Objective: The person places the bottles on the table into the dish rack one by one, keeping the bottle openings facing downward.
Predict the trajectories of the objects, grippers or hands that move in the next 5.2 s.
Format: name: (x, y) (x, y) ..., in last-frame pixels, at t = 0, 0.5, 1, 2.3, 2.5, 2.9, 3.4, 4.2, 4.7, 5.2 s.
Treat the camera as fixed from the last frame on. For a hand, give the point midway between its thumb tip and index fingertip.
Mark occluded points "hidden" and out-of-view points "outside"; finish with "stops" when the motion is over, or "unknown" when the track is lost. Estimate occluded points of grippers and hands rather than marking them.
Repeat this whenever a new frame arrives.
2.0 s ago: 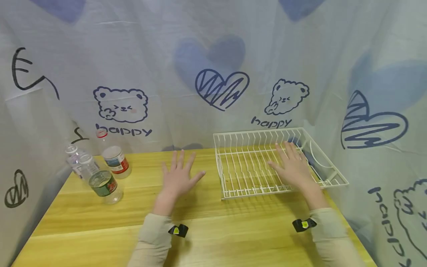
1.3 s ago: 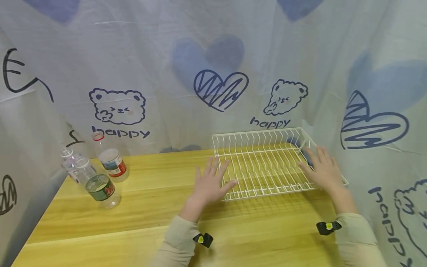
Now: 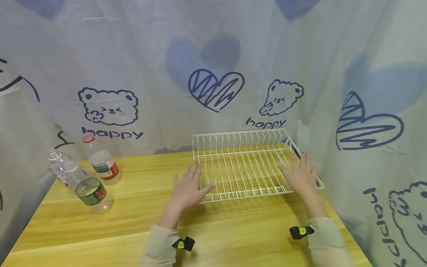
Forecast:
white wire dish rack: (247, 165) (235, 167) (225, 170) (202, 173) stops
left hand: (207, 171) (194, 172) (182, 174) (152, 177) (142, 174) (104, 175) (75, 187) (99, 200) (101, 201) (103, 199)
right hand: (282, 156) (271, 158) (260, 161) (240, 166) (241, 166) unknown

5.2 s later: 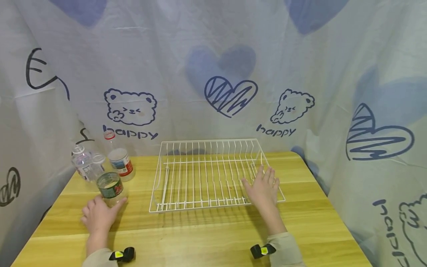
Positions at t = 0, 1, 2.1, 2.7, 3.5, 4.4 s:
clear bottle with green label: (109, 183) (139, 162) (192, 170) (199, 175) (206, 181) (206, 178)
left hand: (118, 193) (136, 177) (172, 179) (178, 181) (180, 180) (178, 173)

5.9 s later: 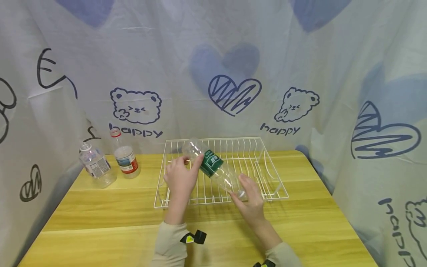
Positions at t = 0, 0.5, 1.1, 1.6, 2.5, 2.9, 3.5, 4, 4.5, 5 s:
clear bottle with green label: (214, 167) (214, 165) (221, 152) (227, 142) (242, 139) (245, 143) (246, 146) stops
left hand: (196, 155) (197, 149) (206, 134) (217, 123) (237, 122) (240, 127) (242, 130) stops
right hand: (232, 182) (231, 182) (237, 176) (259, 170) (264, 168) unknown

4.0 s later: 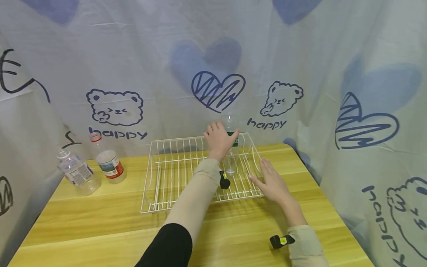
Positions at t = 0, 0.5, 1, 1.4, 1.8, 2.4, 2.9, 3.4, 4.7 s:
left hand: (228, 128) (225, 127) (226, 129) (227, 130) (228, 129) (218, 117) (198, 127) (164, 140) (83, 185)

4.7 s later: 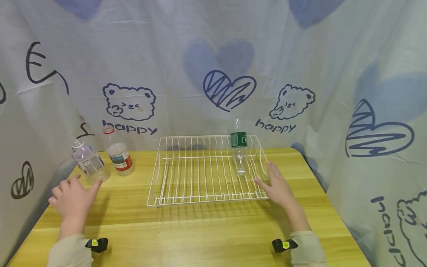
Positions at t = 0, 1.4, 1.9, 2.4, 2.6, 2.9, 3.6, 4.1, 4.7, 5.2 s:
clear bottle with blue and white portrait label: (90, 162) (91, 160) (93, 159) (92, 160) (92, 161) (95, 159) (113, 152) (135, 152) (177, 162) (198, 170)
left hand: (95, 175) (101, 173) (101, 173) (100, 173) (99, 172) (99, 169) (113, 160) (126, 160) (157, 165) (174, 168)

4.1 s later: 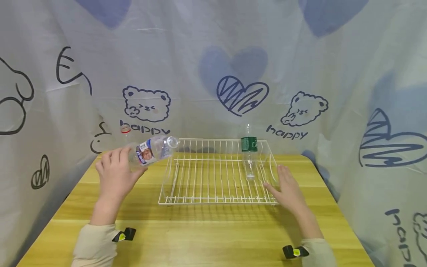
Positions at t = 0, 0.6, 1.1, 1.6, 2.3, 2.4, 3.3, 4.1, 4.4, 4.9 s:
clear bottle with blue and white portrait label: (150, 151) (189, 163) (210, 172) (216, 176) (221, 175) (222, 174) (231, 165) (228, 164) (220, 160) (211, 151)
left hand: (141, 159) (170, 165) (187, 169) (193, 169) (197, 167) (198, 167) (203, 160) (214, 153) (210, 147) (205, 138)
right hand: (267, 172) (254, 166) (238, 171) (234, 176) (235, 179) (236, 178) (238, 178) (233, 178) (236, 178) (254, 174)

